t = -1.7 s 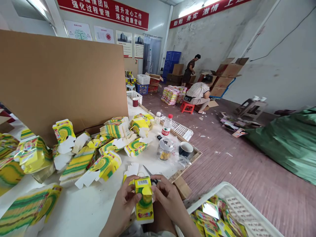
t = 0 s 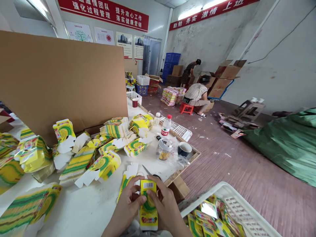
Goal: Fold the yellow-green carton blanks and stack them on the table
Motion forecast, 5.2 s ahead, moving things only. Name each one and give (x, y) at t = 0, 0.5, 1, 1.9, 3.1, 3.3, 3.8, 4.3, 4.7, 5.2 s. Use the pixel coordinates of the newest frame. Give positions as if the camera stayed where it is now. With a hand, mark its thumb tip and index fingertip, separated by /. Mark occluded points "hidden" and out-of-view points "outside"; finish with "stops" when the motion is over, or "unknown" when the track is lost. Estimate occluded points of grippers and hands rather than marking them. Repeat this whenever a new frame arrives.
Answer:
yellow-green carton: (149, 205) (192, 195) hidden hidden hidden hidden hidden hidden hidden hidden
yellow-green carton: (125, 182) (125, 182) (132, 188) (146, 208) (151, 201) hidden (153, 186) (155, 197) (157, 195) (158, 177)
left hand: (147, 195)/(144, 178) (127, 184)/(121, 171) (127, 185)/(125, 183) (144, 194)/(148, 190) unknown
right hand: (148, 189)/(146, 176) (193, 195)/(187, 190) (175, 202)/(171, 195) (146, 189)/(147, 186) (144, 196)/(143, 191) (144, 189)/(145, 176) (145, 188)/(147, 193) (146, 191)/(143, 196) (146, 190)/(146, 200) (148, 185)/(146, 180)

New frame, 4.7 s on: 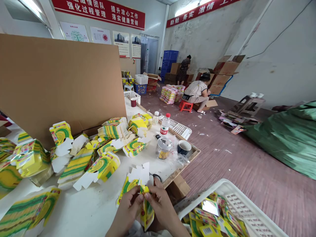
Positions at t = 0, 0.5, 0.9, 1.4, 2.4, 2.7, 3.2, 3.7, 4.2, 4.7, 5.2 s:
yellow-green carton: (145, 205) (143, 195) (143, 196) (147, 191) (155, 208) (154, 203) (161, 206) (203, 210) hidden hidden hidden
yellow-green carton: (127, 186) (127, 186) (127, 186) (127, 186) (127, 186) (127, 186) (127, 186) (131, 186) (138, 188) (151, 212) (149, 201)
left hand: (145, 193)/(147, 187) (143, 189)/(143, 182) (143, 186)/(143, 189) (144, 182)/(138, 173) (155, 198)/(151, 181) (155, 196)/(153, 181) (160, 199)/(156, 183) (129, 190)/(124, 180) (137, 187)/(137, 186) (149, 194)/(157, 197) (148, 189)/(147, 187)
right hand: (144, 191)/(145, 201) (147, 185)/(145, 180) (146, 186)/(151, 195) (150, 182)/(150, 180) (162, 183)/(154, 181) (159, 193)/(155, 180) (162, 184)/(158, 184) (189, 197)/(188, 194) (147, 194)/(141, 178) (150, 189)/(151, 187) (150, 186)/(153, 195)

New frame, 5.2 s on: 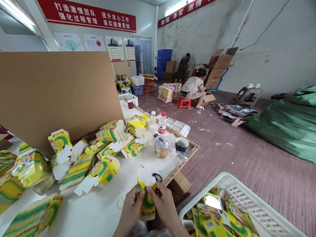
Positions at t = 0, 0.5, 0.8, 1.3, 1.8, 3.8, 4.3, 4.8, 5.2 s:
yellow-green carton: (147, 199) (146, 205) (148, 211) (148, 197) (152, 199) hidden hidden hidden hidden
bundle of yellow-green carton blanks: (104, 170) (104, 170) (104, 170) (104, 170) (104, 170) (103, 171) (121, 195) (119, 188) (119, 187)
black-handled scissors: (156, 176) (156, 176) (156, 176) (156, 176) (156, 176) (156, 176) (147, 176) (149, 177) (140, 192)
left hand: (145, 189)/(145, 187) (143, 195)/(136, 176) (141, 198)/(135, 178) (146, 200)/(140, 178) (145, 198)/(142, 176) (106, 173)/(96, 163) (108, 198)/(127, 182) (116, 187)/(118, 183) (116, 182)/(118, 185)
right hand: (148, 185)/(151, 194) (151, 188)/(153, 179) (151, 191)/(150, 182) (154, 188)/(153, 181) (157, 186)/(157, 177) unknown

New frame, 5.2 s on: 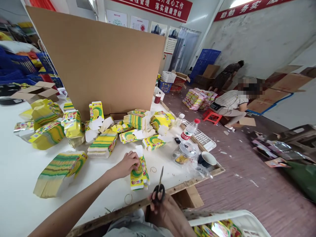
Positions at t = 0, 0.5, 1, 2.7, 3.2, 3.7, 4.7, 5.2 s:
black-handled scissors: (159, 186) (141, 189) (167, 172) stops
left hand: (136, 166)/(137, 169) (138, 162)/(137, 166) (137, 153)/(135, 157) (140, 174)/(129, 161) unknown
right hand: (160, 190)/(153, 198) (145, 197)/(138, 210) (168, 176)/(170, 177) (141, 178)/(146, 168) unknown

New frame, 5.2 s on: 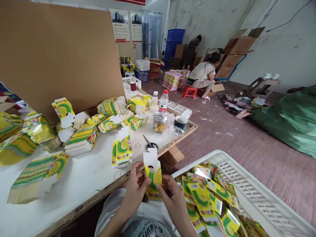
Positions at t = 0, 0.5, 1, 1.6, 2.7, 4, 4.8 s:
yellow-green carton: (153, 178) (159, 191) (157, 191) (158, 193) hidden hidden hidden
yellow-green carton: hidden hidden hidden hidden (131, 170) (140, 185) (146, 177)
left hand: (152, 176)/(145, 163) (157, 186)/(155, 167) (155, 184)/(156, 170) (154, 183)/(156, 171) (125, 167)/(134, 158) (140, 172)/(147, 178) (145, 172)/(148, 167)
right hand: (157, 183)/(158, 179) (166, 175)/(162, 172) (159, 181)/(159, 171) (166, 175)/(166, 177) (139, 170)/(141, 168) (148, 174)/(148, 175) (152, 174)/(155, 181)

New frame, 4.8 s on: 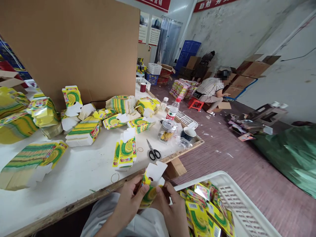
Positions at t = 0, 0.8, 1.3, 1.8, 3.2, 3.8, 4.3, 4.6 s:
yellow-green carton: (150, 189) (158, 209) (155, 203) (155, 205) hidden hidden hidden hidden
yellow-green carton: hidden hidden hidden hidden (159, 194) (147, 207) (155, 212) (164, 225)
left hand: (150, 184)/(153, 177) (156, 201)/(156, 188) (155, 198)/(159, 182) (157, 196)/(157, 179) (144, 212)/(146, 191) (147, 201)/(154, 199) (147, 213)/(148, 184) (156, 234)/(158, 202)
right hand: (157, 187)/(159, 196) (165, 189)/(162, 192) (161, 191)/(159, 182) (161, 191)/(159, 180) (165, 199)/(158, 193) (156, 211)/(153, 211) (166, 214)/(162, 190) (172, 210)/(169, 216)

